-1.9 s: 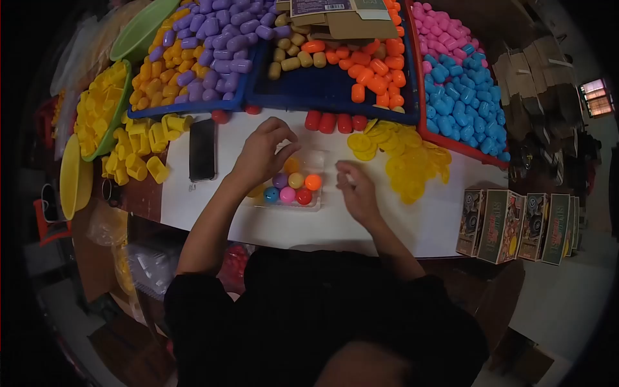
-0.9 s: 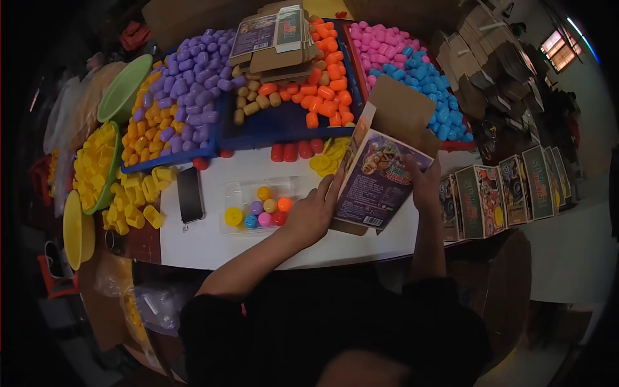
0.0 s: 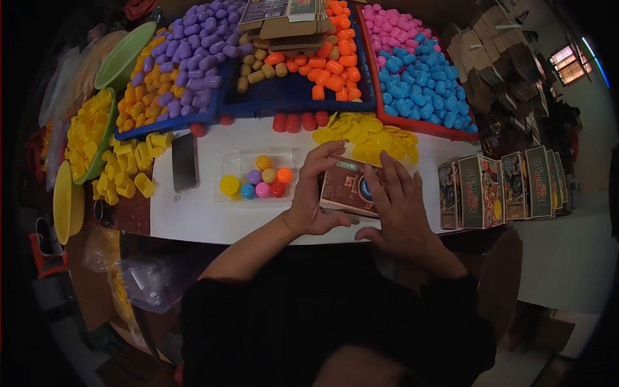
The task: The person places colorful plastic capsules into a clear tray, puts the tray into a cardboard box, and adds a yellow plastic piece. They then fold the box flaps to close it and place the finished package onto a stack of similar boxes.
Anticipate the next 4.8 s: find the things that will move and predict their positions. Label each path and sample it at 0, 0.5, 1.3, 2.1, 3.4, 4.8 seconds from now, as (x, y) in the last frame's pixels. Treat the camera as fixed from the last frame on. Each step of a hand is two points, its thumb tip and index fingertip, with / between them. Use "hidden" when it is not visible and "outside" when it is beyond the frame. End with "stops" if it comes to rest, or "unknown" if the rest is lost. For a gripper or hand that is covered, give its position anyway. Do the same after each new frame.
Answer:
clear plastic tray: (255, 177) (255, 177) (266, 180) (248, 192) hidden hidden
printed cardboard toy box: (352, 189) (413, 176) (363, 204) (319, 194) (294, 202) (300, 185)
left hand: (359, 220)/(344, 166) (329, 202)/(296, 141) (250, 208)/(273, 146) (229, 188)/(219, 172) (264, 175)/(289, 183) (288, 217)/(284, 168)
right hand: (355, 231)/(367, 171) (444, 215)/(451, 174) (336, 218)/(333, 218) (285, 214)/(281, 211) (305, 229)/(300, 199) (305, 212)/(308, 194)

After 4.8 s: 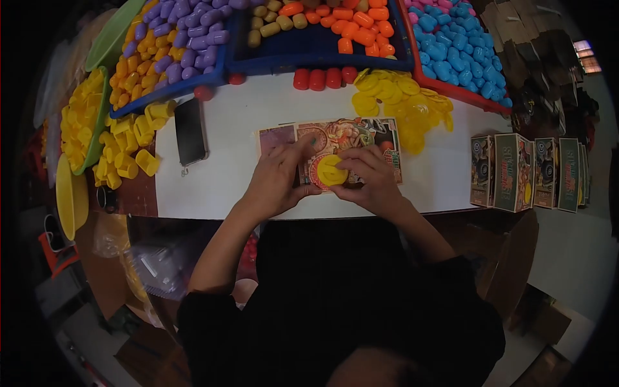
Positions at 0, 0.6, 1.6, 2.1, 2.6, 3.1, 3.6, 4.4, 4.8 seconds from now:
printed cardboard toy box: (331, 153) (331, 159) (386, 137) (387, 128) (395, 131) (459, 126) (538, 161) (537, 167) (537, 167)
yellow plastic disc: (332, 170) (327, 175) hidden hidden hidden hidden (547, 149) stops
clear plastic tray: hidden hidden hidden hidden hidden hidden hidden (269, 165) (292, 152)
left hand: (317, 191)/(313, 135) (311, 175)/(308, 159) (361, 141)/(346, 89) (370, 155)/(389, 108) (399, 183)/(399, 89) (129, 230)/(118, 225) (170, 281)/(167, 282) (197, 205)/(198, 198) (139, 155)/(134, 149)
right hand: (337, 185)/(342, 165) (343, 187)/(340, 179) (422, 149)/(425, 126) (401, 160)/(404, 116) (386, 153)/(405, 98) (470, 181)/(506, 150) (517, 184)/(531, 179) (386, 142)/(395, 117) (323, 201)/(324, 176)

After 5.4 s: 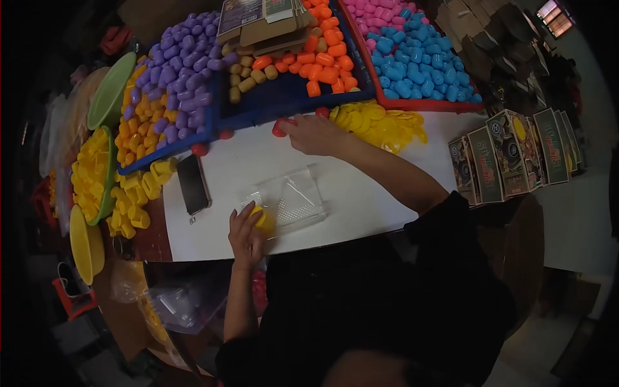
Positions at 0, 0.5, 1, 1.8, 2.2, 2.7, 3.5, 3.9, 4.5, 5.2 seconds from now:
clear plastic tray: (285, 201) (286, 191) (286, 189) (287, 186) (282, 181) (287, 181) (276, 171) stops
yellow plastic cup piece: (258, 217) (264, 204) (266, 197) (267, 199) (265, 204) (258, 190) stops
blue plastic capsule: hidden hidden hidden (310, 131) (283, 199) (277, 182) stops
pink plastic capsule: hidden hidden hidden hidden (299, 197) (279, 164) stops
red plastic capsule: (280, 129) hidden hidden hidden (313, 192) (293, 156) stops
left hand: (260, 226)/(262, 215) (259, 212)/(259, 209) (262, 208)/(261, 206) (261, 204)/(261, 197) (259, 202)/(260, 195) (255, 204)/(244, 187) (182, 188)/(170, 187) (166, 201)/(153, 199) (135, 171)/(131, 165) (168, 118)/(162, 116)
right hand: (296, 137)/(286, 126) (370, 34)/(378, 28) (369, 37)/(373, 35) (318, 130)/(304, 117) (301, 198)/(289, 190) (323, 104)/(303, 108) (368, 16)/(373, 17) (375, 11)/(371, 4) (355, 29)/(350, 9) (342, 167)/(334, 144)

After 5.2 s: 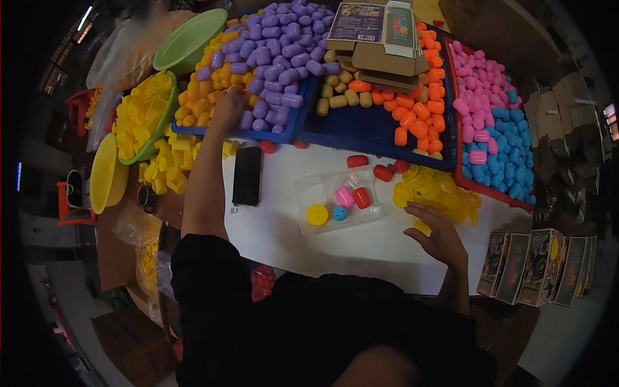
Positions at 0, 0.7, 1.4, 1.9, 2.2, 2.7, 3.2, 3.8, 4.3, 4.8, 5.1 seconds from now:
pink plastic capsule: (344, 197) (344, 197) (344, 197) (344, 197) (344, 197) (344, 197) (344, 197) (337, 205) (356, 200) stops
red plastic capsule: (362, 198) (362, 198) (362, 198) (361, 198) (361, 197) (371, 203) (367, 215) hidden hidden (374, 207) (377, 205)
amber plastic capsule: hidden (192, 101) (301, 176) (326, 191) (313, 187) (325, 186) (320, 186) (314, 188) (330, 191) (352, 192) (352, 192)
purple plastic capsule: hidden hidden (277, 186) (308, 197) (293, 195) (307, 193) (302, 196) (295, 200) hidden hidden hidden
tan plastic capsule: hidden hidden (379, 146) (356, 216) (354, 223) stops
orange plastic capsule: hidden (400, 137) (392, 147) hidden hidden hidden (374, 209) (370, 205) (366, 202) (396, 202) (390, 206)
left hand: (246, 99)/(239, 92) (201, 108)/(197, 106) (299, 189)/(294, 168) (327, 201)/(323, 180) (314, 194)/(308, 177) (325, 195)/(321, 175) (322, 196)/(314, 179) (315, 198)/(306, 181) (332, 201)/(329, 182) (350, 182)/(348, 168) (353, 222)/(356, 219)
right hand: (406, 234)/(408, 210) (397, 150)/(392, 135) (375, 154)/(381, 136) (356, 217)/(353, 201) (363, 203)/(368, 190) (371, 211)/(375, 191) (371, 222)/(371, 208) (340, 213)/(348, 203) (355, 208)/(364, 195) (380, 209)/(387, 196) (376, 215)/(384, 203)

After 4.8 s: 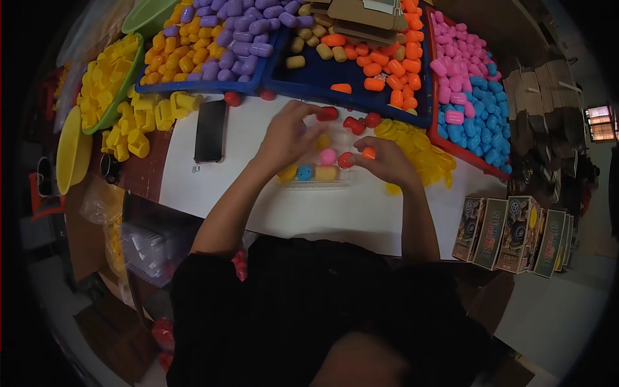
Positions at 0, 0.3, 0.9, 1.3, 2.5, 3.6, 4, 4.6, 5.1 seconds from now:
clear plastic tray: (314, 160) (314, 160) (314, 160) (314, 160) (314, 160) (309, 165) (309, 163) (288, 157) (288, 162)
printed cardboard toy box: (363, 8) (363, 8) (363, 8) (363, 8) (363, 8) (363, 8) (363, 8) (363, 8) outside
pink plastic capsule: (328, 157) (328, 157) (328, 157) (328, 157) (328, 157) (326, 162) (302, 163) stops
red plastic capsule: (345, 160) (348, 158) (358, 156) (364, 158) (308, 180) stops
purple plastic capsule: hidden hidden hidden hidden (320, 154) (286, 161) stops
tan plastic capsule: (326, 173) (331, 173) (339, 173) (345, 173) (291, 176) stops
orange plastic capsule: (368, 154) (363, 159) (370, 159) (379, 161) (353, 164) (320, 167) stops
left hand: (320, 129)/(318, 116) (323, 173)/(326, 170) (334, 172)/(335, 171) (329, 181)/(347, 173) (322, 163)/(323, 147) (278, 165)/(279, 163) (279, 161)/(279, 159) (257, 155)/(257, 151) (271, 103)/(257, 83)
right hand: (352, 160)/(358, 149) (348, 168)/(355, 156) (356, 163)/(362, 158) (363, 165)/(369, 157) (349, 170)/(352, 157) (349, 158)/(343, 148) (344, 159)/(342, 152) (330, 163)/(339, 132) (393, 15)/(415, 7)

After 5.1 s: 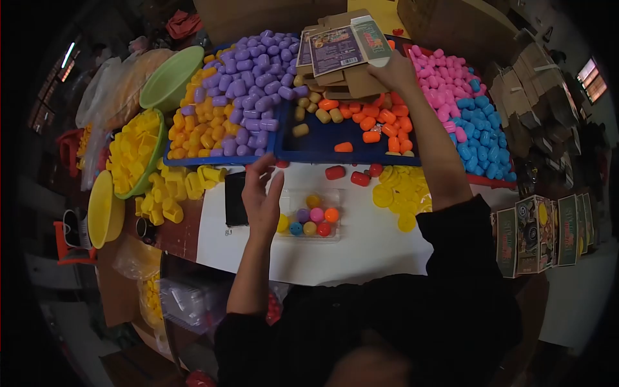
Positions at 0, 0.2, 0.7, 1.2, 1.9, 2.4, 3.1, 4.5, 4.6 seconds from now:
clear plastic tray: (306, 215) (306, 215) (306, 215) (306, 215) (306, 215) (306, 215) (315, 234) hidden hidden
printed cardboard toy box: (350, 48) (362, 110) (407, 233) (397, 260) (404, 260) (412, 276) (401, 252) (358, 246) (357, 246)
left hand: (283, 174)/(270, 158) (357, 162)/(320, 113) (390, 257)/(383, 203) (384, 289)/(385, 254) (383, 290)/(391, 270) (372, 281)/(387, 276) (293, 252)/(315, 198) (331, 223)/(348, 239) (334, 227)/(350, 242)
right hand: (370, 69)/(387, 54) (403, 154)/(416, 128) (416, 251)/(437, 221) (402, 286)/(419, 270) (413, 289)/(424, 234) (454, 295)/(472, 261) (377, 261)/(370, 267) (359, 271)/(363, 246) (360, 273)/(361, 249)

